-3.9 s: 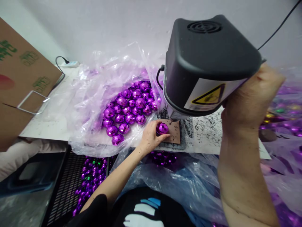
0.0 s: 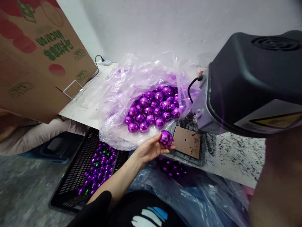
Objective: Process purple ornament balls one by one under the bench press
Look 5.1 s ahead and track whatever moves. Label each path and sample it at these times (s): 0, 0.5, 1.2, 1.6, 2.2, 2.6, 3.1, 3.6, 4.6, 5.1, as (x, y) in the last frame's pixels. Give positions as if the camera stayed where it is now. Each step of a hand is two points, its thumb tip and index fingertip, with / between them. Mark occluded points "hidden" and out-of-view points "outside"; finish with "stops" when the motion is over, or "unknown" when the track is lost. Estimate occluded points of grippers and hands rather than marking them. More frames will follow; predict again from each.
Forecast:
shiny purple ornament ball: (166, 139) (174, 140) (186, 136) (189, 138) (190, 138) (190, 138) (190, 138) (190, 138) (184, 158) hidden
shiny purple ornament ball: (159, 123) (159, 123) (159, 123) (159, 123) (159, 123) (159, 123) (159, 123) (159, 123) (159, 123) (166, 127)
press lever with red grip: hidden hidden outside outside outside (266, 155) (264, 154) (252, 155) hidden hidden
left hand: (163, 134)/(169, 135) (170, 135)/(175, 136) (189, 143)/(185, 129) (189, 143)/(191, 131) (194, 142)/(191, 134) (194, 143)/(191, 134) (194, 143)/(192, 136) (194, 142)/(192, 135) (191, 168)/(187, 150) (166, 124)/(161, 117)

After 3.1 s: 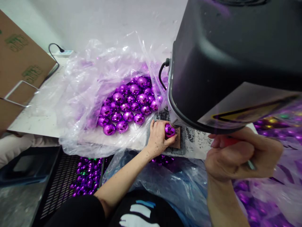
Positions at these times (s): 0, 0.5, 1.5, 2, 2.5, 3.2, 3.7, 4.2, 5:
shiny purple ornament ball: (169, 131) (170, 131) (166, 152) hidden hidden hidden hidden hidden hidden
shiny purple ornament ball: (139, 119) (139, 119) (139, 119) (145, 123) (152, 128) (154, 130) (152, 129) (156, 132) (155, 135)
press lever with red grip: (231, 143) (222, 145) hidden hidden hidden hidden hidden hidden hidden
left hand: (175, 134)/(172, 128) (175, 134)/(172, 127) (174, 160)/(168, 143) (146, 120)/(140, 113) (151, 130)/(154, 121) (152, 130)/(157, 123) (144, 122)/(157, 128) (162, 139)/(154, 125) (154, 142)/(159, 128)
right hand: (234, 138)/(217, 135) (226, 140)/(214, 138) outside/(245, 99) unknown

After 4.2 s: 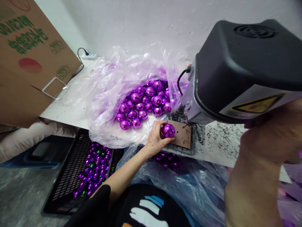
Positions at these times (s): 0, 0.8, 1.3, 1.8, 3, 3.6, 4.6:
shiny purple ornament ball: (168, 131) (168, 133) (167, 133) (164, 129) (181, 131) stops
press lever with red grip: hidden hidden hidden hidden outside (248, 138) (234, 143)
left hand: (174, 137)/(168, 123) (167, 138)/(171, 127) (163, 126)/(169, 133) (158, 123)/(171, 128) (185, 137)/(182, 125) stops

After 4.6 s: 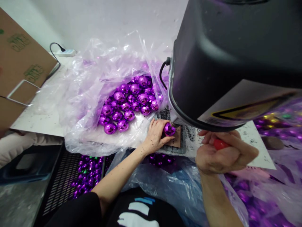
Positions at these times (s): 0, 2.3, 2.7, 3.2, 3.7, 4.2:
shiny purple ornament ball: (123, 125) (159, 125) (163, 126) (171, 131) stops
press lever with red grip: (220, 144) outside outside (274, 99) (248, 124) (230, 142)
left hand: (174, 136)/(170, 124) (165, 129)/(161, 119) (167, 130)/(164, 120) (174, 136)/(172, 125) stops
right hand: (226, 142)/(211, 134) outside/(245, 86) outside/(251, 83) unknown

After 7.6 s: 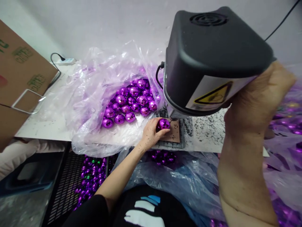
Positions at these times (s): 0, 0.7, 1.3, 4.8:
press lever with red grip: (270, 65) (267, 62) (223, 127) hidden
left hand: (169, 129)/(164, 120) (173, 132)/(169, 121) (173, 132)/(169, 121) (111, 135)/(104, 125)
right hand: (268, 48)/(227, 78) (255, 50)/(233, 80) (216, 121)/(214, 125) unknown

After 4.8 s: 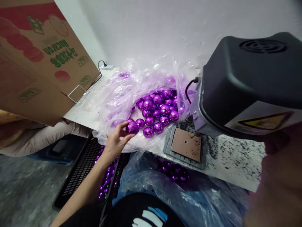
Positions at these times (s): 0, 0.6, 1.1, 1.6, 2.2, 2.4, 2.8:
shiny purple ornament ball: (133, 128) hidden hidden (155, 140) (182, 137) (186, 138) (189, 139)
left hand: (133, 133)/(128, 123) (95, 143)/(91, 139) (135, 125)/(134, 118) (155, 138)/(159, 131) (187, 142)/(184, 131) (191, 144)/(189, 132) (193, 144)/(192, 133)

